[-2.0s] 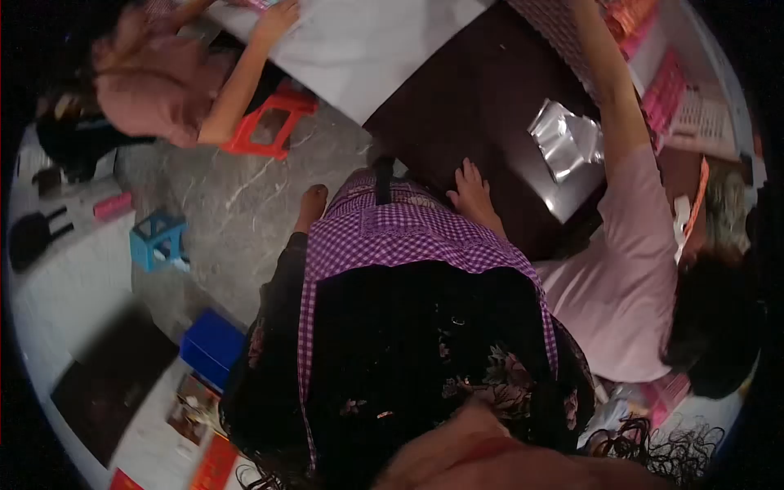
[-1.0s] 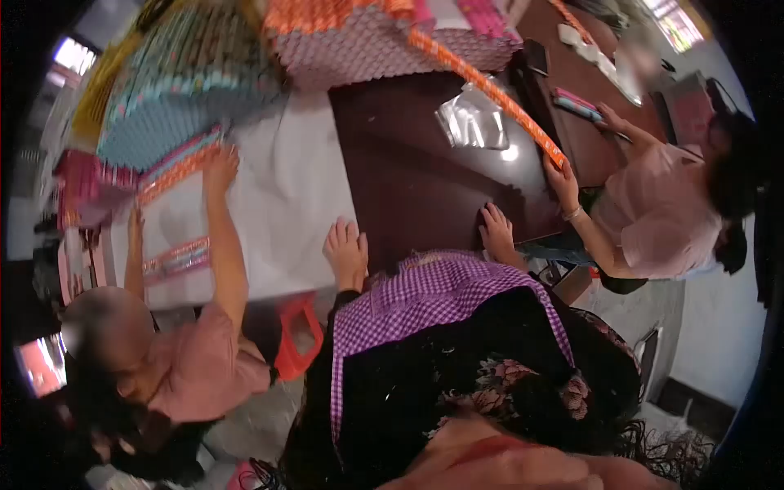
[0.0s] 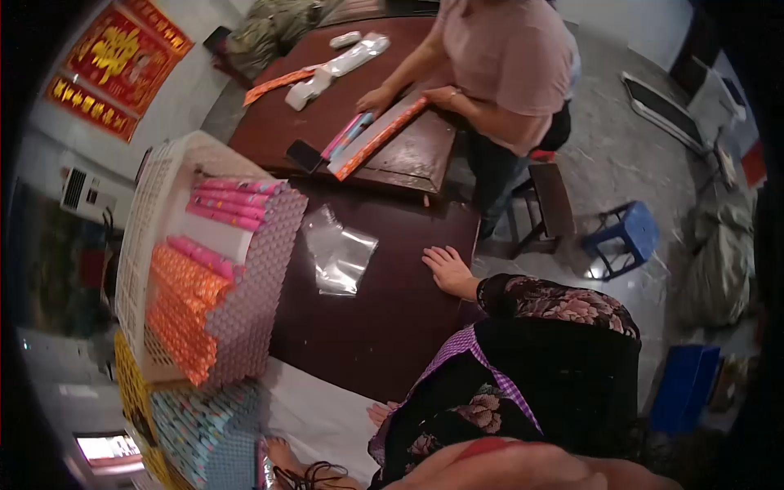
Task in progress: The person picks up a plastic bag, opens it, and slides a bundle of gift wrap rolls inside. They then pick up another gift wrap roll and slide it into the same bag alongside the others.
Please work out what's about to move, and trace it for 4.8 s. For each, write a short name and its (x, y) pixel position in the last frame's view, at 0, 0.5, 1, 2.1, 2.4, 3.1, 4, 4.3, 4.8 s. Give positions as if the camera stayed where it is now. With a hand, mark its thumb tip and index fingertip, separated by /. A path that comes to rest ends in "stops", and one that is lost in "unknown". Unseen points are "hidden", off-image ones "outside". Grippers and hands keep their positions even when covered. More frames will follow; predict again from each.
long clear plastic bag: hidden hidden hidden (337, 267) (327, 282) (317, 319) (346, 364) (329, 373) (325, 398)
stack of clear plastic bags: (337, 254) (337, 254) (337, 254) (337, 254) (337, 254) (337, 254) (339, 269) (348, 246) (335, 260)
left hand: (353, 374)/(342, 373) (349, 354)/(337, 353) (378, 338)/(368, 336) (339, 276)/(338, 282) (314, 310)/(318, 310) (307, 354)/(305, 350) (354, 399)/(357, 395) (340, 441)/(342, 437) (321, 432)/(326, 427)
right hand: (435, 274)/(425, 258) (438, 275)/(428, 259) (445, 278)/(431, 266) (438, 258)/(423, 249) (439, 257)/(425, 248) (440, 253)/(428, 249) (363, 298)/(349, 291) (366, 263)/(356, 260) (328, 275)/(315, 262)

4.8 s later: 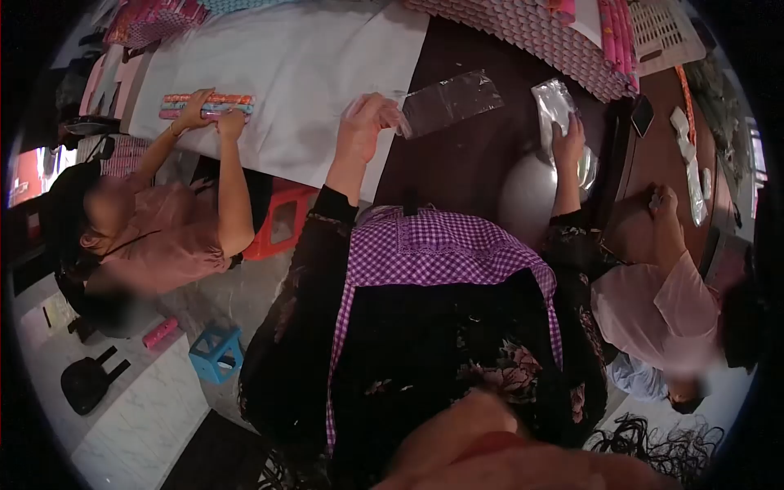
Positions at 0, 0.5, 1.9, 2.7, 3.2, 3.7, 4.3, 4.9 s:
long clear plastic bag: (439, 104) (470, 96) (478, 117) (471, 115) (435, 119) (427, 124) (458, 152) (468, 120)
left hand: (377, 93)/(385, 100) (445, 110)/(437, 101) (476, 124)/(473, 126) (452, 156)/(457, 134) (360, 119)/(366, 129) (326, 95)/(333, 100) (350, 92)/(357, 102) (351, 59)/(329, 48)
right hand: (555, 121)/(570, 111) (438, 141)/(450, 104) (492, 119)/(485, 116) (456, 142)/(454, 150) (495, 99)/(507, 97) (520, 141)/(515, 138) (579, 193)/(575, 194) (564, 169)/(567, 177)

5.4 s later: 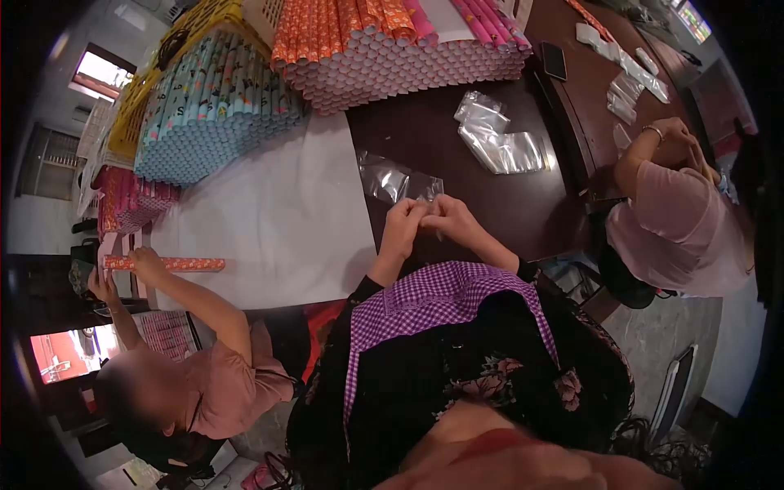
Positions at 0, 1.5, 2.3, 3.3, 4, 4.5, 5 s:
long clear plastic bag: (382, 179) (401, 181) (373, 165) (351, 165) stops
left hand: (422, 202)/(424, 209) (428, 200)/(448, 206) (299, 157)/(311, 158) (278, 149)/(281, 136) (308, 182)/(312, 182) (325, 191)/(327, 195) (382, 214)/(373, 203)
right hand: (422, 219)/(437, 219) (452, 201)/(462, 207) (439, 183)/(440, 195) (424, 174)/(425, 183) (437, 160)/(437, 166) (450, 162)/(456, 156) (437, 155)/(437, 151)

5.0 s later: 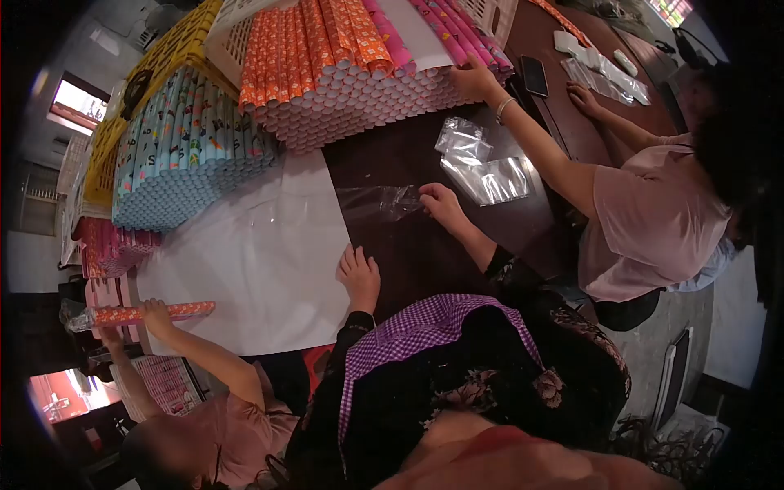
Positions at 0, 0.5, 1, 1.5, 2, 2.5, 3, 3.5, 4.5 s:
loosely rolled pink gift wrap: (387, 33) (387, 33) (387, 33) (389, 33) (403, 58) (402, 25) (413, 17) (469, 39) (407, 265)
left hand: (370, 259)/(359, 248) (369, 259)/(358, 249) (369, 258)/(359, 248) (370, 259)/(360, 248) (370, 258)/(360, 248) (370, 258)/(360, 247) (370, 258)/(359, 247) (368, 257)/(357, 247) (342, 215)/(373, 202)
right hand: (421, 196)/(421, 191) (403, 194)/(401, 190) (402, 176)/(399, 172) (402, 79)/(400, 76) (396, 67)/(397, 68) (425, 45)/(421, 48) (445, 32)/(445, 37) (536, 95)/(534, 96) (477, 258)/(474, 255)

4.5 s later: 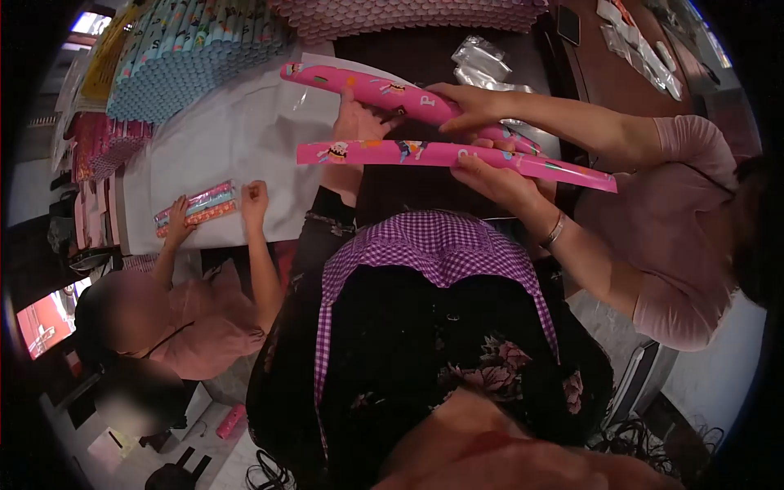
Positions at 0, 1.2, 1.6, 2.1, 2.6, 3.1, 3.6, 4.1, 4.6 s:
loosely rolled pink gift wrap: (402, 98) (473, 10) stops
thin pink gift wrap roll: (453, 156) (403, 145) (403, 149) (409, 157) (413, 155) (407, 149) (407, 147) (381, 146) (380, 147)
left hand: (341, 85)/(377, 81) (369, 123)/(369, 128) (379, 125)/(379, 130) (355, 125)/(358, 126) (348, 148)/(346, 142) (351, 154)/(348, 145) stops
right hand: (479, 153)/(476, 146) (422, 212)/(407, 198) (413, 165)/(404, 136) (419, 171)/(410, 144) (426, 162)/(415, 146) (423, 157)/(413, 137) (310, 124)/(308, 110) (210, 31)/(220, 27) (205, 46)/(222, 36)

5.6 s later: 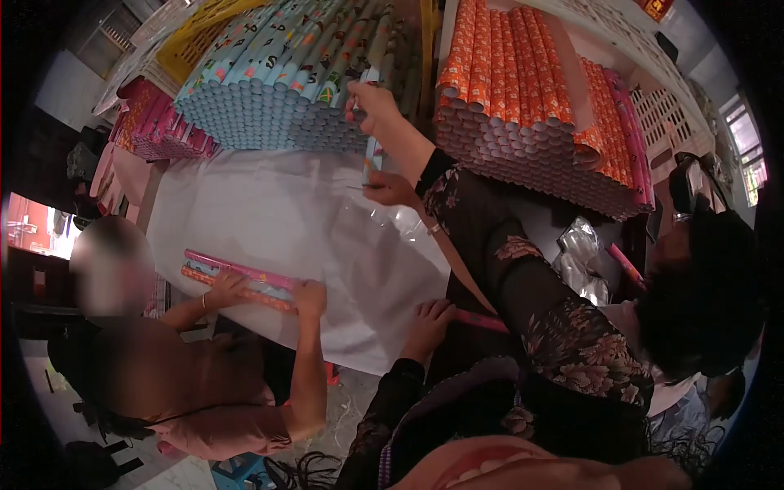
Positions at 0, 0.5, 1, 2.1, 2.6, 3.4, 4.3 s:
thin pink gift wrap roll: (480, 321) (580, 354) (525, 332) (522, 328) (528, 330) (533, 331) (550, 336)
light blue gift wrap roll: (371, 67) (384, 199) (494, 325) (510, 340) (517, 341) (528, 341) (544, 346)
left hand: (447, 318)/(453, 307) (445, 321)/(449, 311) (451, 315)/(454, 307) (438, 318)/(457, 307) (449, 333)/(462, 313) (468, 331)/(478, 313) (475, 333)/(483, 312)
right hand: (348, 87)/(351, 97) (393, 282)/(387, 269) (528, 403)/(528, 387) (567, 365)/(569, 350) (570, 356)/(578, 345) (518, 347)/(523, 321) (522, 350)/(528, 327)

